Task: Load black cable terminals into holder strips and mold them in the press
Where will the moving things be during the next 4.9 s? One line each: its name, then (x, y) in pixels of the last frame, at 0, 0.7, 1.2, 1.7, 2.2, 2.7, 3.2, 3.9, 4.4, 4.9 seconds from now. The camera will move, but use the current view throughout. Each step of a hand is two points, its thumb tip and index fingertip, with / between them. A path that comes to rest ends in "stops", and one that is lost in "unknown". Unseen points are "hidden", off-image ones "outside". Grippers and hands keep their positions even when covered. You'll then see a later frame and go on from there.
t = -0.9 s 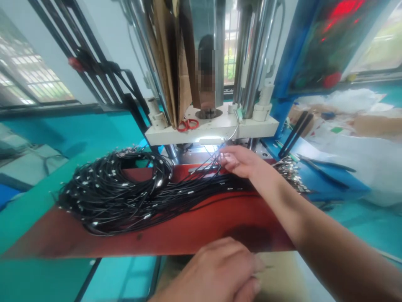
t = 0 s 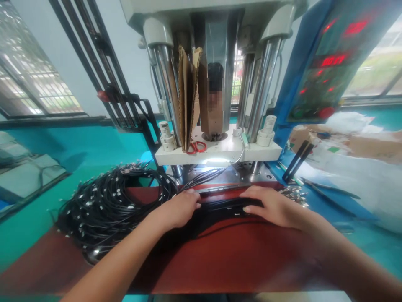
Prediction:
small bunch of black cables: (220, 204) (207, 200) (206, 195) (206, 194) (207, 196) (206, 196) (207, 196) (214, 189) (219, 187) (230, 171)
left hand: (200, 204)/(202, 207) (198, 201)/(199, 202) (197, 201)/(196, 201) (195, 202)/(199, 197) (196, 203)/(200, 202) (192, 198)/(199, 196) (198, 208)/(200, 200) (194, 194)/(194, 191) (196, 200)/(197, 199) (236, 183)/(238, 186)
right hand: (246, 209)/(238, 198) (217, 198)/(214, 200) (217, 193)/(216, 195) (214, 195)/(215, 198) (214, 201)/(220, 204) (215, 203)/(218, 205) (215, 205)/(217, 205) (238, 194)/(236, 192) (272, 174)/(266, 176) (272, 151)/(248, 148)

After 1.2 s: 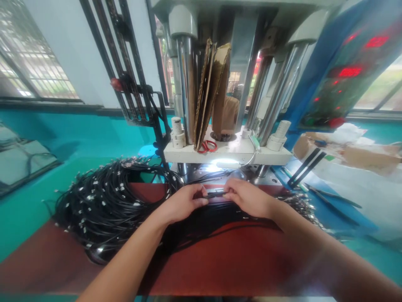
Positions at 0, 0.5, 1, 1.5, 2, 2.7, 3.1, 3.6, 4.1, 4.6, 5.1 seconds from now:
small bunch of black cables: (215, 195) (215, 194) (216, 196) (215, 196) (216, 197) (224, 190) (230, 188) (257, 174) (144, 131) (239, 210) (234, 190)
left hand: (207, 201)/(206, 200) (205, 202)/(209, 197) (204, 203)/(208, 202) (201, 197)/(208, 196) (208, 208)/(209, 200) (206, 194)/(205, 191) (209, 200)/(208, 199) (264, 187)/(262, 190) (190, 171)/(193, 166) (248, 221)/(250, 210) (232, 197)/(237, 192)
right hand: (227, 194)/(226, 196) (225, 196)/(225, 199) (224, 202)/(228, 205) (225, 204)/(226, 205) (224, 206)/(225, 206) (247, 196)/(245, 194) (284, 179)/(276, 180) (308, 157)/(278, 152) (263, 218)/(259, 194) (283, 244)/(262, 180) (253, 162)/(246, 123)

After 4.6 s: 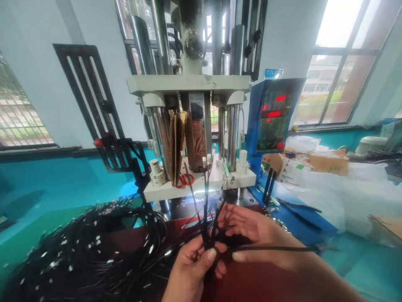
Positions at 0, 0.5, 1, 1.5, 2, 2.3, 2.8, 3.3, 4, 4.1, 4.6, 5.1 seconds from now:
small bunch of black cables: (209, 239) (197, 223) (197, 211) (200, 208) (199, 213) (201, 215) (211, 214) (211, 211) (217, 217) (220, 218) (224, 254) (242, 257)
left hand: (216, 249)/(220, 237) (200, 229)/(205, 222) (198, 237)/(197, 221) (193, 230)/(185, 213) (194, 216)/(191, 207) (183, 212)/(180, 206) (193, 219)/(189, 220) (208, 227)/(208, 216) (209, 235)/(216, 247) (216, 245)/(215, 265) (234, 285)/(234, 299) (252, 262)/(252, 254)
right hand: (240, 263)/(223, 207) (199, 202)/(196, 171) (184, 190)/(180, 174) (184, 183)/(186, 181) (186, 190)/(184, 188) (192, 188)/(195, 192) (205, 175)/(201, 177) (199, 179)/(202, 180) (212, 175)/(215, 187) (213, 180)/(218, 194) (220, 208)/(225, 222) (232, 213)/(225, 214)

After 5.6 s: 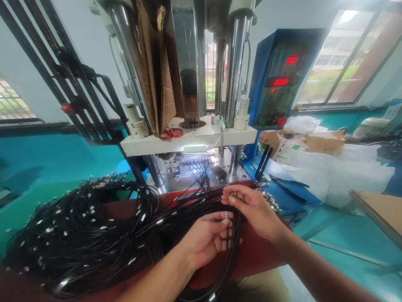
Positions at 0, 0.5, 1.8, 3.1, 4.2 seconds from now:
metal holder strip: (193, 195) (193, 195) (193, 195) (206, 207) (219, 210)
small bunch of black cables: (234, 228) (232, 234) (217, 237) (232, 255) (232, 254)
left hand: (230, 221)/(231, 214) (238, 234)/(239, 222) (227, 250)/(219, 234) (244, 277)/(239, 260) (224, 263)/(226, 278)
right hand: (230, 198)/(225, 192) (227, 195)/(219, 190) (224, 188)/(222, 188) (221, 214)/(219, 218) (226, 238)/(227, 226)

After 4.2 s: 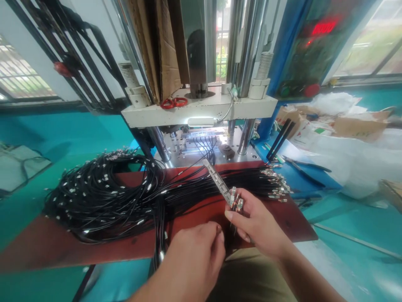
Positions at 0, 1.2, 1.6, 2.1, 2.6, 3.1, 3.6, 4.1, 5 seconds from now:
metal holder strip: (221, 185) (230, 191) (231, 186) (218, 173) (231, 191) (225, 191) (230, 195) (225, 193) (231, 203)
small bunch of black cables: (232, 226) (231, 232) (237, 226) (226, 231) (221, 222) (213, 218) (211, 217) (213, 217) (204, 212)
left hand: (223, 234)/(223, 247) (170, 208)/(170, 214) (245, 235)/(242, 223) (233, 244)/(229, 238) (231, 231)/(225, 226) (225, 213)/(227, 217) (229, 221)/(224, 221) (230, 224)/(225, 224) (213, 202)/(220, 208)
right hand: (227, 212)/(229, 201) (234, 216)/(234, 199) (235, 213)/(237, 202) (221, 185)/(217, 176) (232, 203)/(227, 188) (228, 209)/(222, 190) (236, 195)/(229, 185) (231, 197)/(224, 186) (236, 201)/(229, 192)

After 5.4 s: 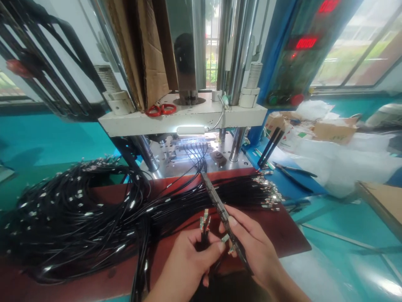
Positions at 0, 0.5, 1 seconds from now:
small bunch of black cables: (206, 240) (208, 238) (192, 242)
left hand: (230, 241)/(225, 254) (229, 241)/(224, 253) (213, 238)/(211, 231)

